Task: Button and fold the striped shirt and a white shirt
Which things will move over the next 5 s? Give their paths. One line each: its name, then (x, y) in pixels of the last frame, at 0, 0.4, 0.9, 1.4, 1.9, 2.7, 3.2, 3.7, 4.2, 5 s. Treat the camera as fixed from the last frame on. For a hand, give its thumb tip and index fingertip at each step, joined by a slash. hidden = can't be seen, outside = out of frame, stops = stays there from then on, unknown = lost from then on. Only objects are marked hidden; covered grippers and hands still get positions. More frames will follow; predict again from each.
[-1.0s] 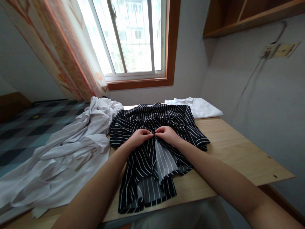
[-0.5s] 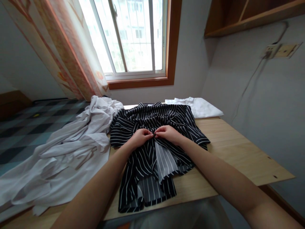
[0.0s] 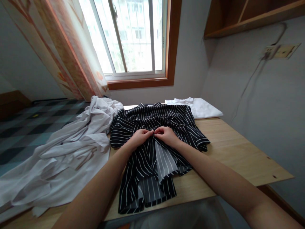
left hand: (155, 132)/(153, 138) (153, 132)/(151, 137) (154, 132)/(151, 137) (154, 132)/(152, 137) (155, 135)/(151, 137) (150, 132)/(149, 131) (154, 148)/(154, 145) (153, 149)/(151, 148) (159, 142)/(155, 144) (158, 140)/(157, 142)
right hand: (155, 135)/(154, 134) (153, 135)/(153, 133) (152, 132)/(154, 136) (154, 131)/(157, 137) (154, 130)/(156, 137) (163, 146)/(163, 145) (165, 144)/(164, 145) (166, 140)/(166, 140) (162, 136)/(161, 137) (159, 137)/(158, 138)

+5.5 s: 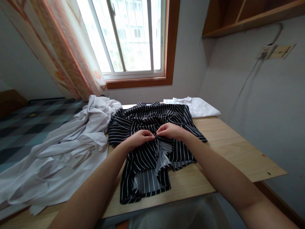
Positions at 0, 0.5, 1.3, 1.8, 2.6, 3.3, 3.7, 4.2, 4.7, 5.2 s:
left hand: (156, 138)/(155, 140) (156, 138)/(154, 140) (156, 139)/(154, 141) (155, 133)/(152, 141) (155, 135)/(152, 140) (155, 133)/(151, 139) (155, 135)/(151, 138) (144, 127)/(145, 126) (150, 137)/(150, 130) (149, 142)/(148, 131)
right hand: (157, 135)/(156, 136) (157, 135)/(156, 136) (156, 138)/(157, 137) (154, 138)/(156, 139) (152, 139)/(156, 139) (153, 132)/(157, 136) (153, 132)/(156, 136) (157, 125)/(159, 129) (174, 121)/(175, 121) (181, 111)/(183, 115)

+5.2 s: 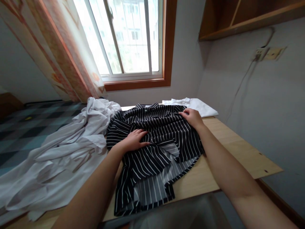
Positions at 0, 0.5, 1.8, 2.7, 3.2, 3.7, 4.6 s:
black shirt with white stripes: (154, 144) (155, 147) (158, 155) (160, 159) (160, 159) (160, 160) (159, 163)
left hand: (150, 144)/(147, 133) (149, 148)/(150, 133) (154, 139)/(154, 133) (158, 168)/(159, 153) (154, 187)/(155, 160) (152, 138)/(151, 134) (155, 175)/(155, 155)
right hand: (180, 112)/(182, 116) (166, 149)/(168, 145) (163, 139)/(161, 132) (164, 134)/(161, 133) (162, 138)/(162, 127) (158, 128)/(157, 124) (162, 143)/(163, 132)

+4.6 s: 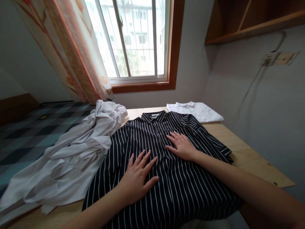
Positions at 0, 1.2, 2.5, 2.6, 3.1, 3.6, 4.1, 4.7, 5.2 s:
black shirt with white stripes: (162, 167) (162, 169) (162, 168) (162, 168) (162, 168) (163, 167) (162, 167) (158, 172) (157, 177)
left hand: (158, 179)/(158, 159) (160, 158)/(162, 147) (160, 136)/(158, 130) (159, 136)/(158, 130) (159, 135)/(157, 129) (158, 134)/(156, 128) (158, 135)/(156, 129) (164, 136)/(159, 132) (161, 146)/(161, 147)
right hand: (166, 146)/(167, 136) (162, 141)/(161, 136) (173, 125)/(172, 120) (174, 125)/(175, 118) (183, 119)/(185, 118) (195, 120)/(197, 120) (195, 119)/(197, 118) (157, 152)/(146, 150) (168, 120)/(163, 117)

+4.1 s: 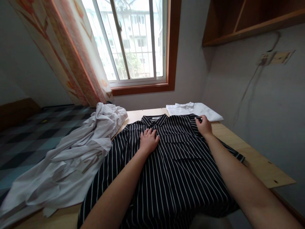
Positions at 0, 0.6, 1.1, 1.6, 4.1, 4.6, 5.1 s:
black shirt with white stripes: (163, 167) (158, 172) (157, 178) (145, 188) (159, 175) (161, 174) (163, 173)
left hand: (158, 135)/(156, 130) (164, 136)/(159, 132) (162, 147)/(161, 147) (169, 184)/(171, 180) (121, 129)/(121, 128) (133, 128)/(135, 125) (144, 128)/(144, 131)
right hand: (195, 119)/(196, 118) (157, 153)/(146, 151) (167, 120)/(163, 118) (163, 133)/(153, 130) (193, 118)/(192, 121) (180, 118)/(180, 118) (176, 127)/(172, 126)

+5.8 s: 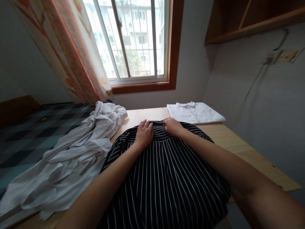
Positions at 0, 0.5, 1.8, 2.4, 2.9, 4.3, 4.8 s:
black shirt with white stripes: (162, 172) (159, 176) (159, 177) (163, 175) stops
left hand: (152, 129)/(153, 124) (154, 142)/(153, 133) (160, 142)/(156, 135) unknown
right hand: (165, 125)/(163, 125) (159, 143)/(160, 134) (202, 127)/(198, 131) (205, 124)/(213, 125) unknown

